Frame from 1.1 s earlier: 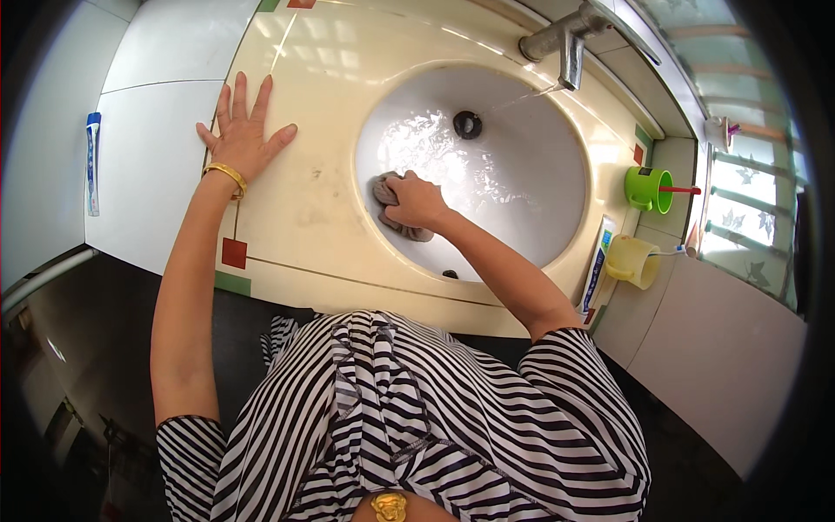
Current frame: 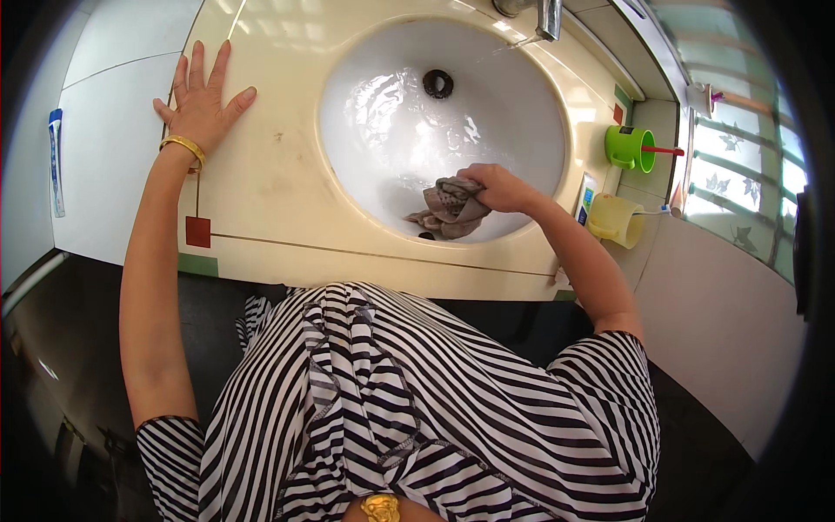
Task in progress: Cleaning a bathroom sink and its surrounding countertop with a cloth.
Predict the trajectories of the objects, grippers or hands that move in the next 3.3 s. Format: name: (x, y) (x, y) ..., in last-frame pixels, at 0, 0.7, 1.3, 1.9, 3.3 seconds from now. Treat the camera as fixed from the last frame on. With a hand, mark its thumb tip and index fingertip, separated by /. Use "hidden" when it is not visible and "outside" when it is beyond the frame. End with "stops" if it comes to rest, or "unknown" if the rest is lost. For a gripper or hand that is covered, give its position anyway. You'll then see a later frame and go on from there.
gray-brown cleaning cloth: (450, 207) (503, 200) (515, 128) (367, 165) (446, 144)
right hand: (483, 194)/(459, 182) (523, 210)/(503, 206) (542, 175)/(540, 164) (356, 136)/(350, 138) (462, 139)/(487, 114)

